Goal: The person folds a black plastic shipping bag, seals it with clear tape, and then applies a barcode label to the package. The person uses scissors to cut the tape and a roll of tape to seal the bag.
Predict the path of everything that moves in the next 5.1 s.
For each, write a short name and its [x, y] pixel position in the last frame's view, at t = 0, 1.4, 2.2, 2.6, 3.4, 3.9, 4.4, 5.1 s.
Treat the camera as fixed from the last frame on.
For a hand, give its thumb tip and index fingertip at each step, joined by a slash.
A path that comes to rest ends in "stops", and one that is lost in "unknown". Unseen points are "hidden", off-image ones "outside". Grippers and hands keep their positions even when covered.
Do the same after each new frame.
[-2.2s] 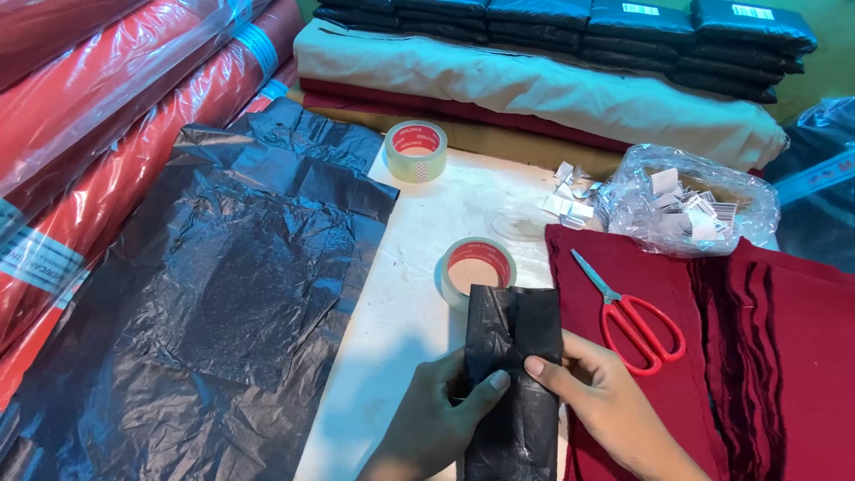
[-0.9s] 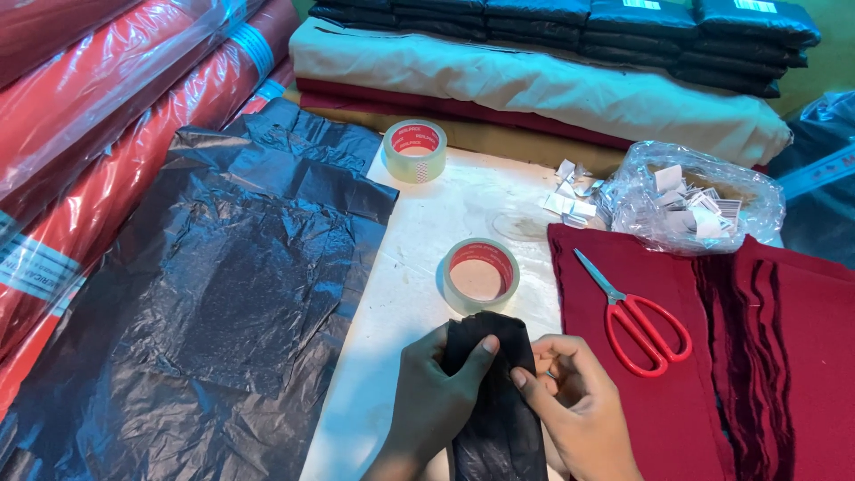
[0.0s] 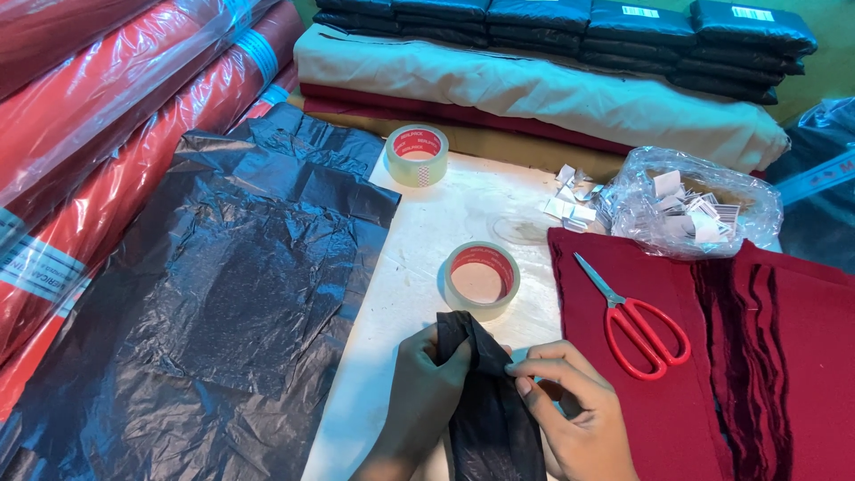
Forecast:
left hand: [477, 340]/[472, 358] [484, 346]/[466, 359] [488, 346]/[478, 356] [480, 339]/[464, 361] [502, 348]/[485, 347] [499, 363]/[489, 350] [487, 345]/[481, 354] [500, 348]/[482, 357]

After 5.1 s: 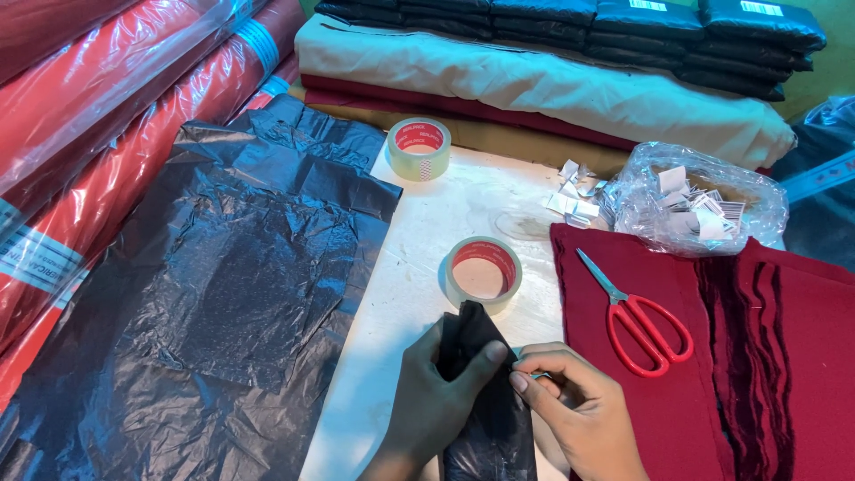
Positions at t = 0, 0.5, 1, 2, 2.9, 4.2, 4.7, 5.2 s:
black plastic-wrapped package: [489, 402] [489, 400] [491, 400] [497, 402] [507, 399] [512, 404] [509, 412] [502, 419]
left hand: [501, 343]/[483, 353] [496, 335]/[483, 349] [496, 330]/[480, 352] [509, 334]/[491, 357] [496, 347]/[474, 346] [499, 365]/[512, 351] [493, 365]/[505, 357] [484, 366]/[488, 353]
right hand: [518, 381]/[514, 373] [518, 368]/[515, 374] [535, 360]/[531, 375] [524, 374]/[532, 385] [537, 365]/[530, 367] [544, 360]/[523, 353] [538, 365]/[536, 352] [532, 380]/[516, 371]

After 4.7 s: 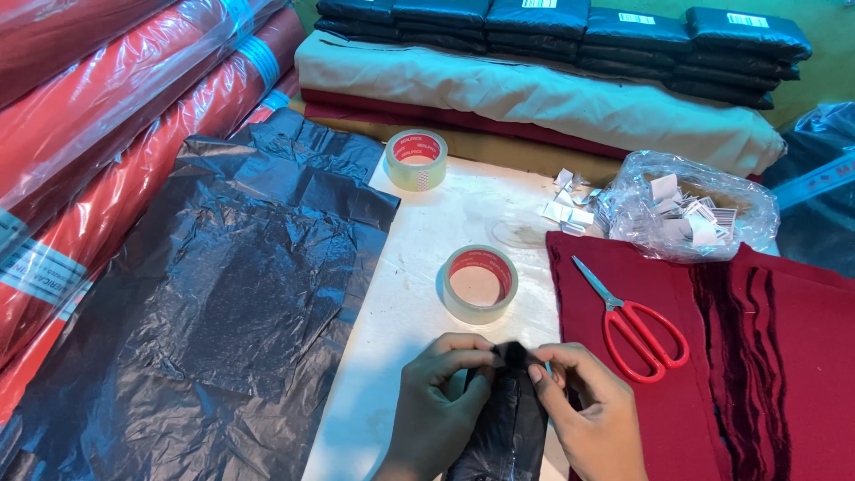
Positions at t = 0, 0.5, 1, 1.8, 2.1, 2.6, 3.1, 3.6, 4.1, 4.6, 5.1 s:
black plastic-wrapped package: [506, 418] [499, 425] [490, 429] [485, 426] [483, 426] [487, 432] [488, 432] [482, 431] [485, 428] stops
left hand: [490, 371]/[501, 364] [481, 373]/[485, 360] [475, 385]/[481, 362] [467, 426]/[474, 386] [468, 429]/[480, 409] [484, 456]/[490, 434] [498, 446]/[485, 434] outside/[486, 445] outside/[489, 441] outside/[492, 436] outside/[493, 437]
right hand: [535, 372]/[533, 359] [528, 386]/[513, 377] [523, 402]/[503, 394] [513, 413]/[498, 408] [507, 425]/[495, 416] [530, 423]/[504, 423] [523, 431]/[504, 431] [523, 427]/[501, 420] [532, 397]/[509, 393] [527, 393]/[509, 384] [493, 332]/[476, 283]

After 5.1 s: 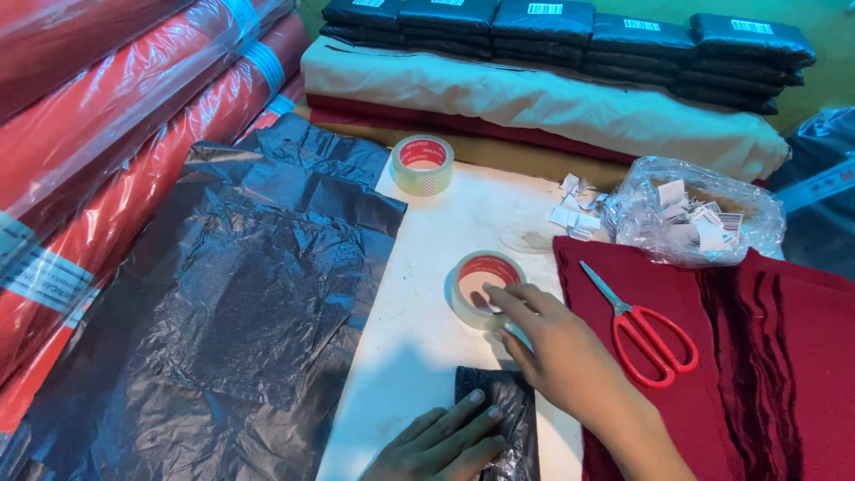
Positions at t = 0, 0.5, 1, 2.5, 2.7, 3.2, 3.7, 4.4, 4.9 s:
black plastic-wrapped package: [500, 428] [513, 426] [516, 426] [505, 428] [504, 442] [507, 442] [521, 453] stops
clear tape roll with red core: [486, 289] [513, 336] [521, 351] [523, 390] [518, 385] [522, 387] [516, 393] [525, 400] [525, 398]
left hand: outside/[505, 443] [509, 474]/[515, 428] [513, 466]/[522, 426] [510, 445]/[509, 412] [509, 434]/[503, 413] [519, 438]/[510, 416] [528, 398]/[509, 394] [545, 422]/[512, 424] [542, 414]/[516, 416]
right hand: [504, 337]/[486, 289] [530, 377]/[523, 374] [524, 398]/[541, 413] [534, 428]/[519, 407] [526, 436]/[532, 436] [540, 409]/[537, 432] [527, 437]/[525, 444] [551, 411]/[546, 373] [559, 384]/[553, 395]

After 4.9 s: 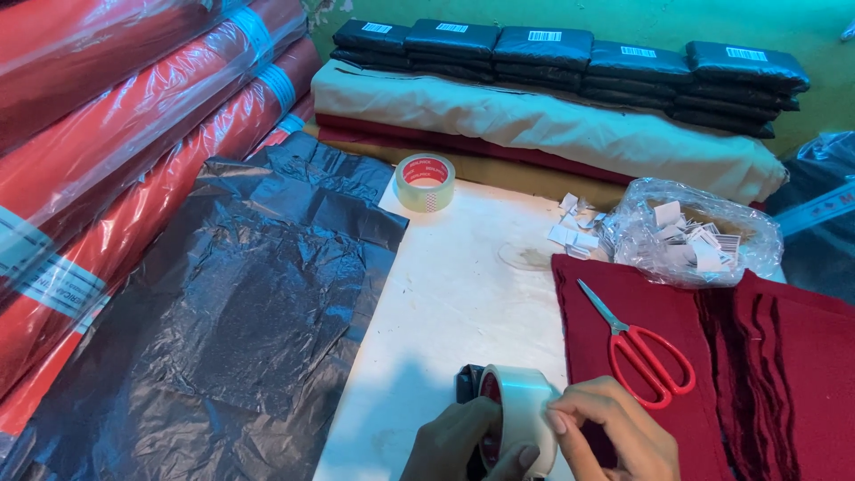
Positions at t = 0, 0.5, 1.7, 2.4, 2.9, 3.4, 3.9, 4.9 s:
red-handled scissors: [635, 343] [635, 343] [638, 350] [681, 406] [655, 411] [646, 408] [663, 409] [647, 379]
left hand: [536, 436]/[511, 437] [523, 405]/[510, 407] [552, 431]/[541, 375] [547, 418]/[541, 368] [553, 422]/[553, 370] [549, 422]/[552, 374] [547, 413]/[549, 363] [526, 405]/[516, 331]
right hand: [553, 406]/[546, 416] [555, 407]/[544, 413] [629, 385]/[644, 335] [667, 449]/[654, 363] [646, 462]/[606, 369] [644, 455]/[601, 378] [659, 456]/[627, 375] [530, 460]/[519, 454]

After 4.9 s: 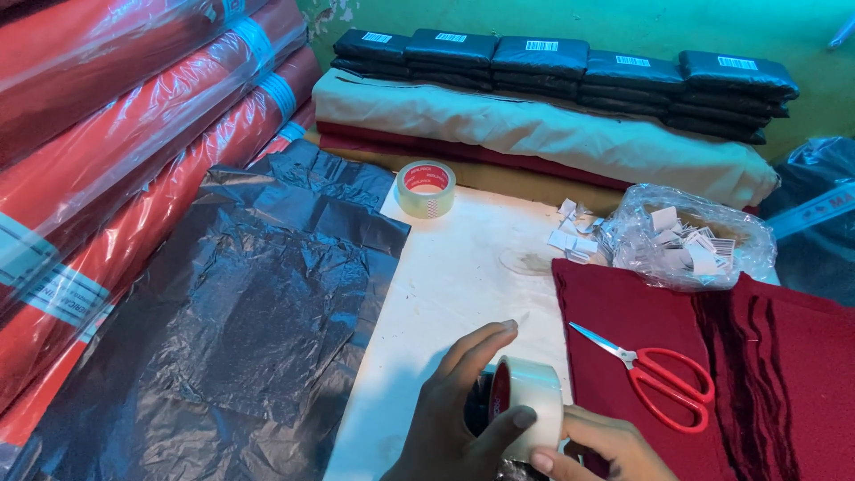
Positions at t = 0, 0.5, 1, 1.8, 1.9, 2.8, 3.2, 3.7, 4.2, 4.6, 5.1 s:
black plastic-wrapped package: [494, 444] [507, 434] [509, 439] [509, 436] [510, 436] [501, 443] stops
clear tape roll with red core: [525, 408] [589, 320] [538, 315] stops
left hand: [528, 399]/[516, 329] [499, 395]/[506, 349] [497, 422]/[512, 373] [505, 428]/[514, 372] [501, 427]/[523, 380] [485, 427]/[493, 402] [508, 455]/[495, 400] [512, 460]/[510, 392] [515, 455]/[507, 378] [476, 427]/[486, 404] [488, 408]/[465, 355]
right hand: [532, 456]/[521, 451] [582, 359]/[590, 362] [528, 384]/[518, 364] [528, 372]/[515, 361] [530, 374]/[522, 371] [521, 444]/[524, 447] [507, 444]/[517, 454] [499, 448]/[494, 429] [505, 412]/[523, 414] [499, 423]/[524, 412] [518, 397]/[536, 401]

